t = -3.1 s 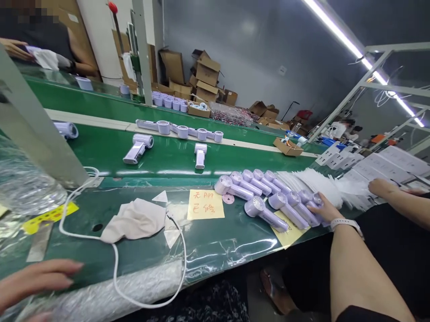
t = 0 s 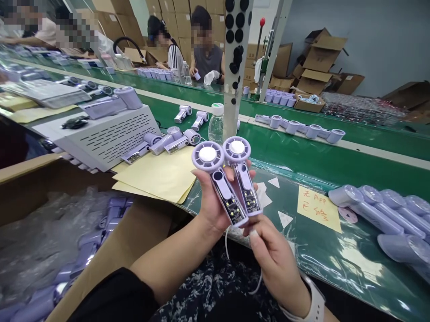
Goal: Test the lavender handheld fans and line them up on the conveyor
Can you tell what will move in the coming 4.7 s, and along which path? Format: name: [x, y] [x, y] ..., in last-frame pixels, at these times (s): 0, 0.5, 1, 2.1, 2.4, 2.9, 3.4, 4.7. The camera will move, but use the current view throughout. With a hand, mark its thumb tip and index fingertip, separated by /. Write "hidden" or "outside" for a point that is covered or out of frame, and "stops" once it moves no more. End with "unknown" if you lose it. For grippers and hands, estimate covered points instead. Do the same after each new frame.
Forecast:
lavender handheld fan: [219, 181] [225, 196] [224, 196] [267, 209] [263, 202] [266, 204] [269, 209] [288, 225]
lavender handheld fan: [243, 174] [247, 180] [304, 211] [298, 214] [299, 220] [298, 217] [303, 223] [316, 238]
white charging cable: [242, 282] [245, 287] [288, 257] stops
left hand: [196, 167]/[232, 186] [201, 197]/[240, 202] [232, 196]/[237, 183] [273, 234]/[273, 207] [271, 214]/[265, 203] [272, 218]/[269, 214] [275, 219]/[272, 208] [280, 215]/[289, 217]
right hand: [252, 232]/[247, 247] [257, 225]/[251, 246] [286, 230]/[281, 214] [299, 237]/[291, 216] [301, 231]/[293, 221] [302, 229]/[291, 215] [306, 233]/[294, 223] [339, 227]/[309, 239]

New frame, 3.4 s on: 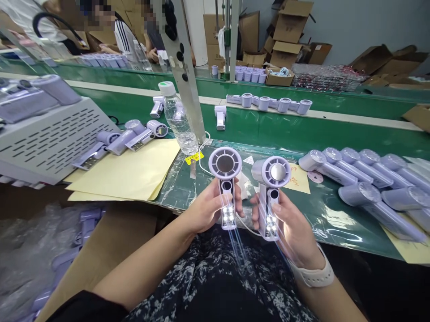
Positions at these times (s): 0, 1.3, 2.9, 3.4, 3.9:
lavender handheld fan: [226, 185] [237, 196] hidden hidden [191, 192]
lavender handheld fan: [272, 192] [282, 203] hidden hidden [372, 230]
left hand: [236, 194]/[237, 184] [235, 189]/[250, 189] unknown
right hand: [268, 200]/[260, 194] [293, 189]/[268, 205] unknown

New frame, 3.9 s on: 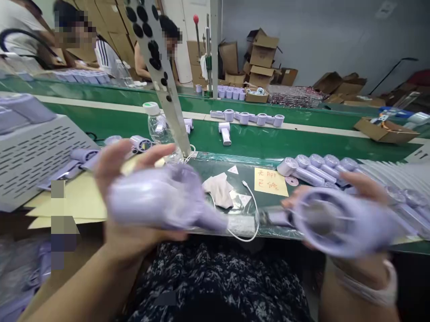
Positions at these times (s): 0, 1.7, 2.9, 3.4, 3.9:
lavender handheld fan: [173, 201] [320, 208] [319, 212] [257, 197] hidden
lavender handheld fan: [329, 221] [311, 191] stops
clear plastic water bottle: [159, 127] [167, 136] [182, 152] [160, 140] [159, 137]
left hand: [206, 236]/[172, 166] [179, 141]/[152, 122] [171, 168]/[179, 146] [175, 151]/[144, 131] unknown
right hand: [317, 237]/[332, 185] [317, 209]/[328, 202] [308, 218]/[310, 203] [245, 207]/[253, 196] [225, 188]/[223, 193]

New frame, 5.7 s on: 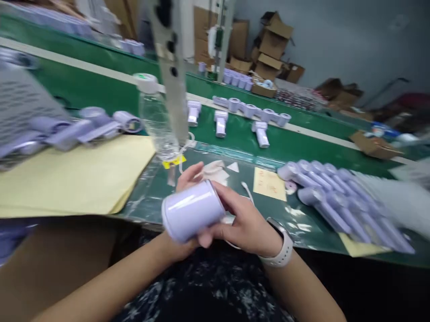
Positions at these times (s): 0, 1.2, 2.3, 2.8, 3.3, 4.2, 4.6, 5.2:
lavender handheld fan: [193, 213] hidden [326, 216] stops
lavender handheld fan: [261, 133] hidden [221, 208] [190, 174] [183, 174] [172, 181] [231, 197] [244, 206]
lavender handheld fan: [221, 123] [221, 123] [205, 210] [171, 175] [174, 177] [161, 190] [184, 186] [203, 188]
white charging cable: [235, 247] [235, 247] [235, 247] [235, 247] [203, 284] [200, 294] [226, 250] [226, 250]
left hand: [212, 223]/[207, 176] [181, 190]/[187, 186] [197, 197]/[213, 201] [124, 172]/[183, 176] [117, 177]/[183, 184] [92, 195]/[175, 191] [171, 202]/[184, 186] [212, 220]/[214, 194]

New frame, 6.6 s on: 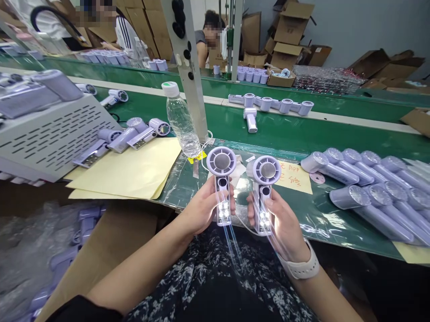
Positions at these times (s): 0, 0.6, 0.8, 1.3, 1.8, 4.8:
lavender handheld fan: [264, 191] [263, 195] [267, 196] [271, 203] [278, 200] [354, 202]
lavender handheld fan: [222, 182] [230, 192] [232, 193] [236, 194] [242, 195] [173, 197]
left hand: [234, 190]/[230, 183] [223, 179]/[227, 184] [223, 188]/[225, 182] [229, 180]/[245, 197] [242, 204]/[241, 180] [159, 185]/[161, 129]
right hand: [264, 196]/[255, 197] [273, 187]/[253, 186] [275, 189]/[256, 193] [278, 187]/[261, 201] [291, 191]/[285, 177] [330, 216]/[353, 176]

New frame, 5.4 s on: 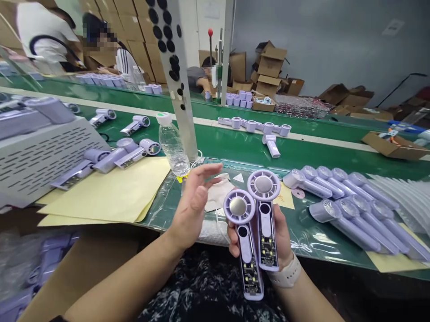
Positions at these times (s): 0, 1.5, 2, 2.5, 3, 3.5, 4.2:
lavender handheld fan: [271, 145] [275, 144] [251, 139] [206, 185] [198, 174] [181, 177] [176, 180]
lavender handheld fan: [138, 153] [135, 147] [108, 139] [193, 193] [178, 183] [169, 189] [159, 193]
white charging cable: [232, 247] [232, 247] [232, 247] [232, 247] [218, 284] [214, 287] [215, 282]
left hand: [204, 182]/[217, 168] [133, 154]/[136, 155] [133, 154]/[119, 149] [183, 185]/[208, 184] [153, 169]/[194, 183] [144, 183]/[189, 191] [134, 192]/[185, 196]
right hand: [276, 198]/[236, 213] [268, 144]/[270, 142] [267, 154]/[261, 153] [233, 199]/[229, 194] [206, 225]/[214, 242] [198, 227]/[196, 242] [209, 216]/[210, 236]

